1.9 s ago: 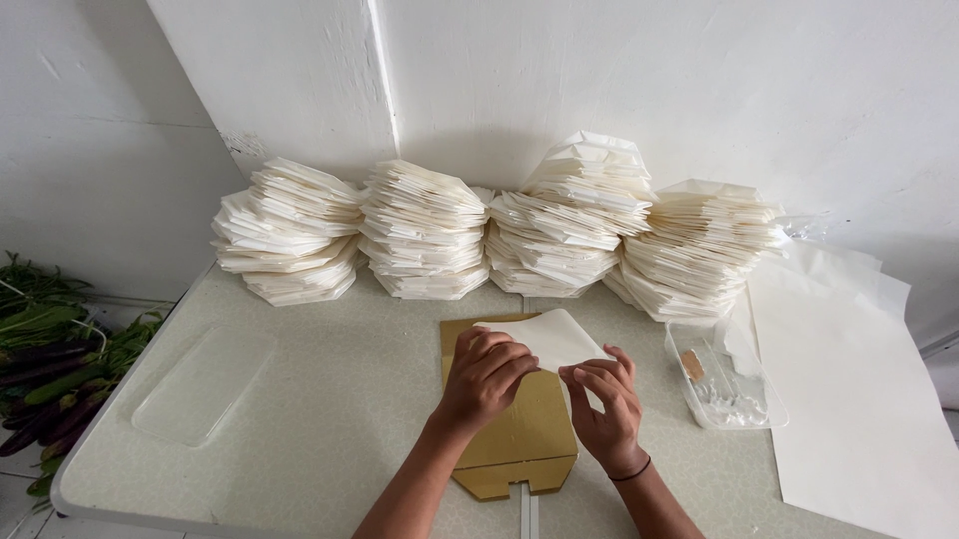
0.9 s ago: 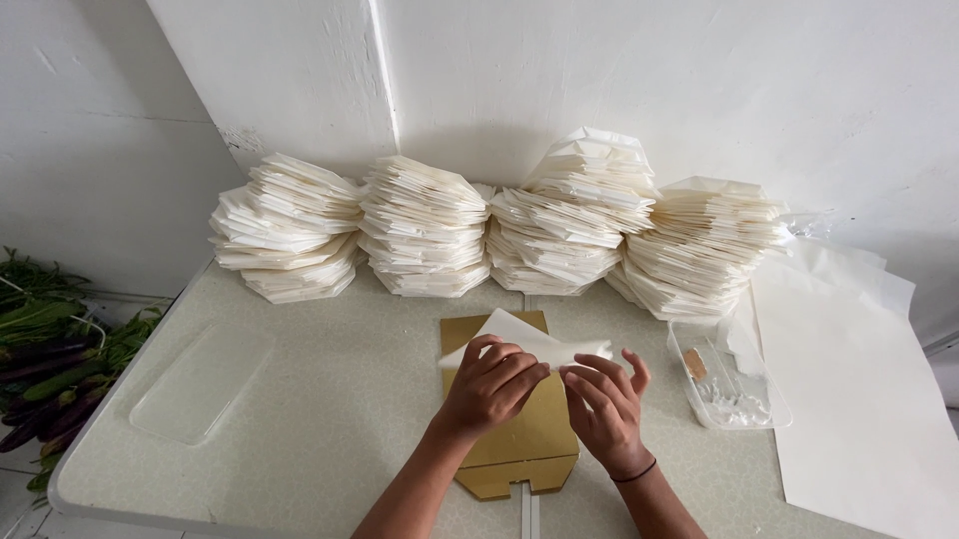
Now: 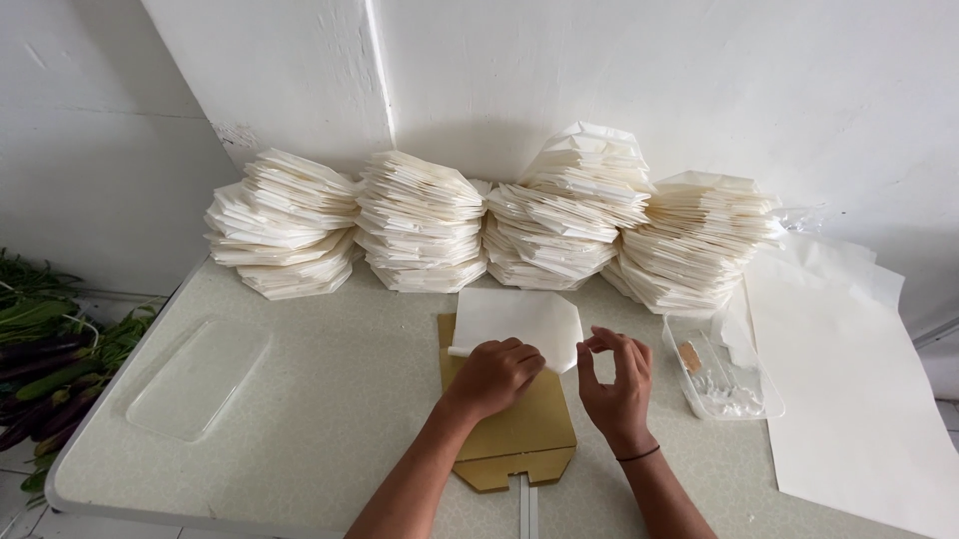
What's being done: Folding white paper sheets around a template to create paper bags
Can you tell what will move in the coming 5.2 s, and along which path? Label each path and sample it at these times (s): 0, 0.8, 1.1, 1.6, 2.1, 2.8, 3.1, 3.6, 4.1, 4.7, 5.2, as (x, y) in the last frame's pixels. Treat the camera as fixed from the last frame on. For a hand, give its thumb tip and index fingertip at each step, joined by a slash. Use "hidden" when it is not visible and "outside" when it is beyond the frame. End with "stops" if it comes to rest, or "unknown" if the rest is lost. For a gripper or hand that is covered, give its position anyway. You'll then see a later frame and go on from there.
white paper bag: (515, 329) (499, 334) (500, 330) (503, 329) (509, 328) (509, 329) (509, 327) (501, 328) (505, 324) (541, 324) (561, 324)
left hand: (533, 369)/(536, 369) (530, 375)/(535, 363) (530, 360)/(536, 347) (526, 362)/(552, 347) (529, 355)/(543, 348) (531, 356)/(543, 351) (529, 358)/(545, 352) (531, 357)/(543, 349) (535, 355)/(544, 356) (486, 328)/(500, 324) (442, 306)/(448, 297)
right hand: (583, 344)/(592, 329) (566, 363)/(579, 322) (558, 365)/(571, 324) (545, 368)/(555, 364) (550, 370)/(556, 370) (552, 371)/(556, 372) (550, 370)/(556, 369) (545, 370)/(553, 357) (550, 366)/(556, 356) (588, 345)/(596, 347) (639, 335)/(661, 329)

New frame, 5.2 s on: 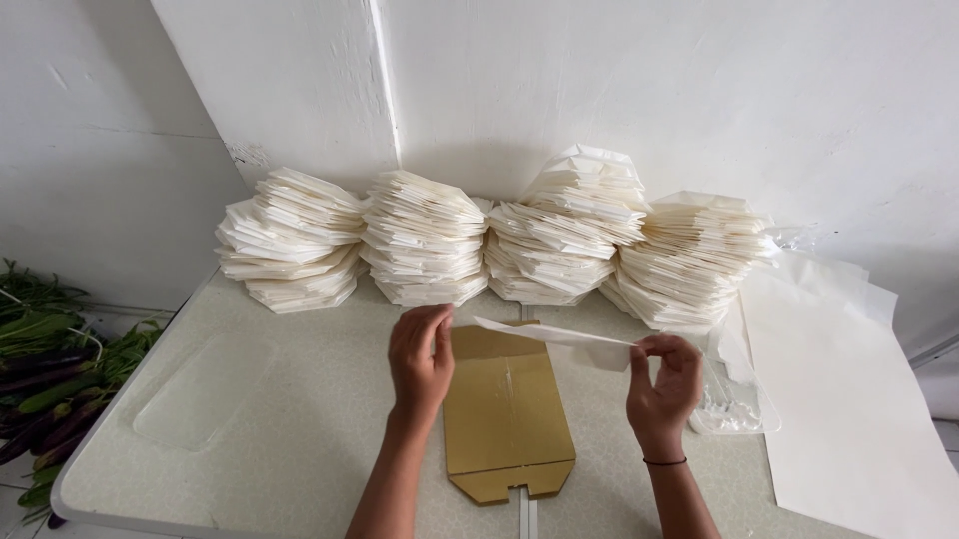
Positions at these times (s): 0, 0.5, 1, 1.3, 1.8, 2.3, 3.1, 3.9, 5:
white paper bag: (560, 338) (589, 292) (559, 285) (554, 282) (552, 284) (539, 298) (552, 356) (512, 310) (548, 302)
left hand: (445, 319)/(451, 310) (524, 360)/(530, 360) (513, 347)/(510, 335) (513, 346)/(506, 333) (525, 356)/(504, 323) (470, 318)/(478, 337) (526, 372)/(540, 368) (431, 310)/(431, 348) (522, 355)/(506, 322)
right hand: (637, 349)/(658, 343) (624, 347)/(638, 335) (580, 357)/(601, 332) (573, 360)/(598, 333) (566, 362)/(595, 333) (572, 363)/(612, 331) (558, 373)/(574, 373) (567, 367)/(613, 317) (549, 378)/(557, 362)

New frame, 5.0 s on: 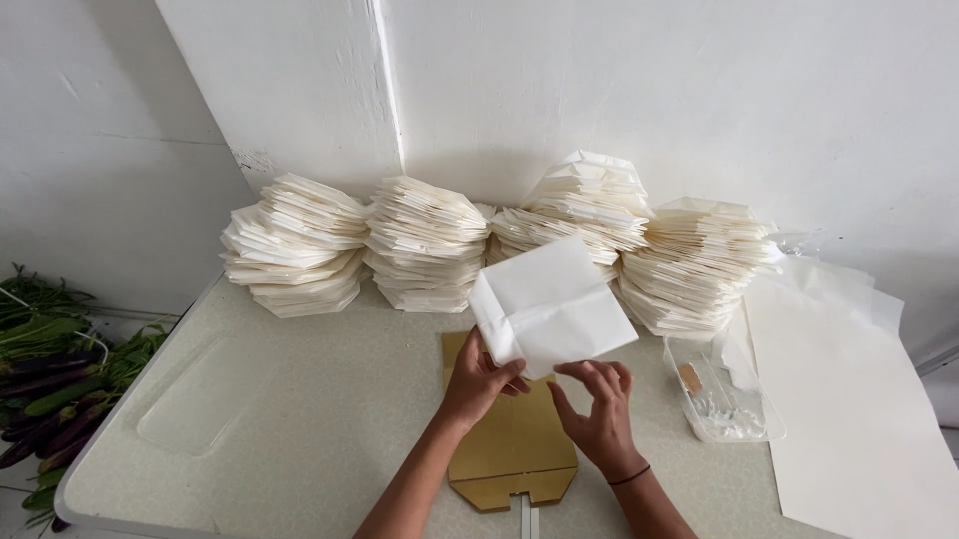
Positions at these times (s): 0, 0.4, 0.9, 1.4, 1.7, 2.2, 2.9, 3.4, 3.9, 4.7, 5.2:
white paper bag: (551, 308) (570, 360) (558, 359) (544, 340) (513, 307) (564, 313) (541, 357) (523, 352) (546, 348) (590, 335) (583, 323)
left hand: (525, 362)/(509, 328) (540, 392)/(516, 326) (539, 383)/(541, 378) (473, 339)/(485, 337) (437, 324)/(438, 320) (472, 327)/(459, 308) (536, 379)/(542, 382) (526, 371)/(534, 377) (503, 360)/(514, 358) (509, 368)/(482, 306) (504, 350)/(504, 350)
right hand: (552, 385)/(560, 370) (571, 376)/(584, 378) (556, 380)/(569, 382) (611, 358)/(626, 360) (577, 367)/(626, 334) (597, 361)/(647, 334) (564, 381)/(575, 380) (566, 379)/(578, 376) (584, 371)/(594, 369) (663, 350)/(682, 343) (635, 355)/(655, 334)

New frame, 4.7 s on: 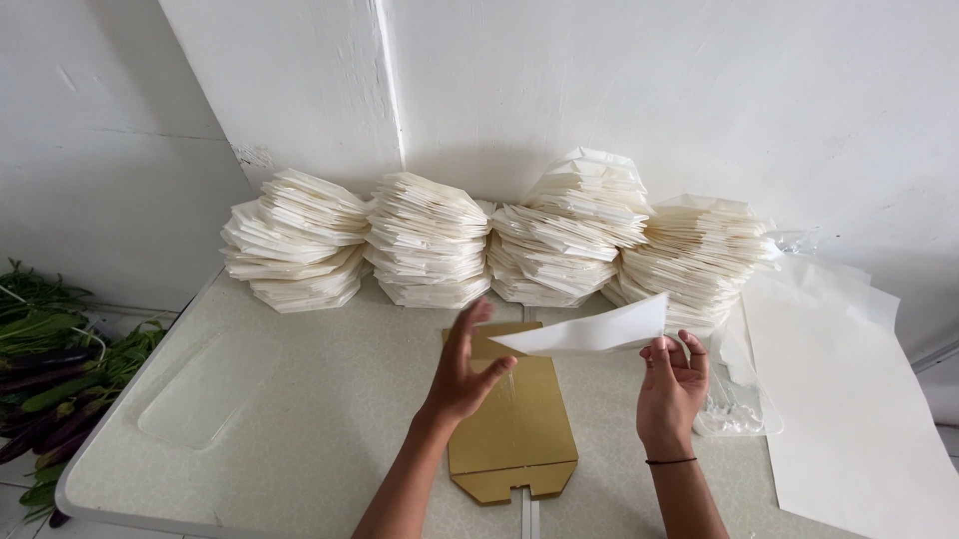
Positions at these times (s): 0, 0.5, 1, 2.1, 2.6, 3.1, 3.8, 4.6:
white paper bag: (589, 329) (583, 317) (561, 339) (546, 335) (551, 346) (556, 332) (539, 343) (542, 340)
left hand: (510, 360)/(483, 300) (505, 343)/(505, 343) (538, 372)/(539, 370) (521, 361)/(517, 360) (517, 359)/(516, 352) (513, 354)/(520, 354) (533, 370)/(529, 364) (514, 358)/(514, 358)
right hand: (661, 344)/(680, 337) (634, 348)/(654, 328) (558, 376)/(565, 373) (582, 363)/(608, 346) (607, 368)/(620, 361) (582, 367)/(601, 356) (573, 371)/(576, 370) (574, 369)/(582, 366)

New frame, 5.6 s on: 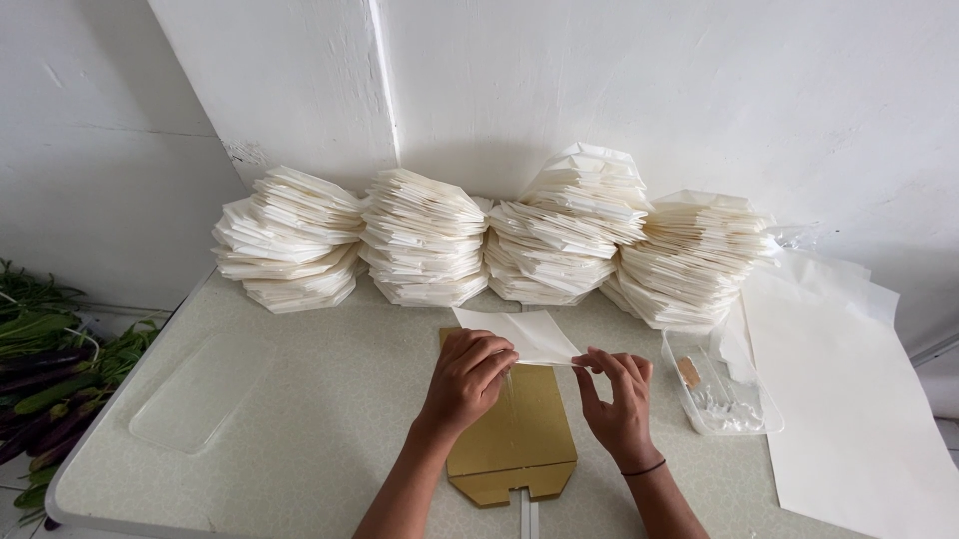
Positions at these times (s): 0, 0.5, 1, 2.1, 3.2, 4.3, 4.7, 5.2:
white paper bag: (523, 338) (520, 338) (518, 339) (522, 348) (542, 336) (604, 329) (605, 320) (663, 33)
left hand: (505, 356)/(512, 358) (507, 354)/(513, 357) (512, 358)/(515, 358) (539, 375)/(538, 376) (462, 337)/(477, 337) (414, 318)/(423, 320) (428, 317)/(419, 342) (433, 315)/(424, 341)
right hand: (577, 366)/(588, 353) (573, 368)/(583, 353) (576, 368)/(586, 354) (563, 382)/(572, 377) (614, 358)/(637, 353) (674, 349)/(693, 346) (680, 326)/(700, 321) (722, 59)/(709, 108)

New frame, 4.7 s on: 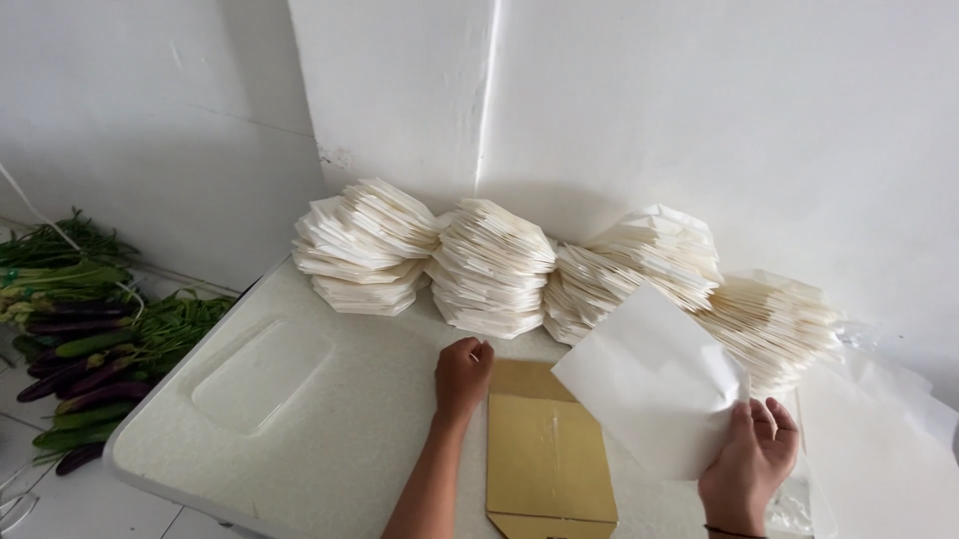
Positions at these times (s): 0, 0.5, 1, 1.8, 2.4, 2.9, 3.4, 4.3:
white paper bag: (653, 382) (774, 122) (492, 227) (513, 227) stops
gold cardboard template: (548, 454) (548, 454) (548, 454) (548, 454) (548, 454) (548, 454) (548, 454) (565, 491)
left hand: (484, 347)/(471, 370) (489, 345)/(476, 370) (491, 344)/(481, 369) (490, 347)/(488, 364) (490, 357)/(477, 378) (491, 355)/(476, 382) (507, 361)/(496, 383) (541, 390)/(535, 384)
right hand: (745, 408)/(767, 407) (850, 163)/(826, 205) (483, 221)/(488, 193) (522, 279)/(540, 244) outside outside outside outside

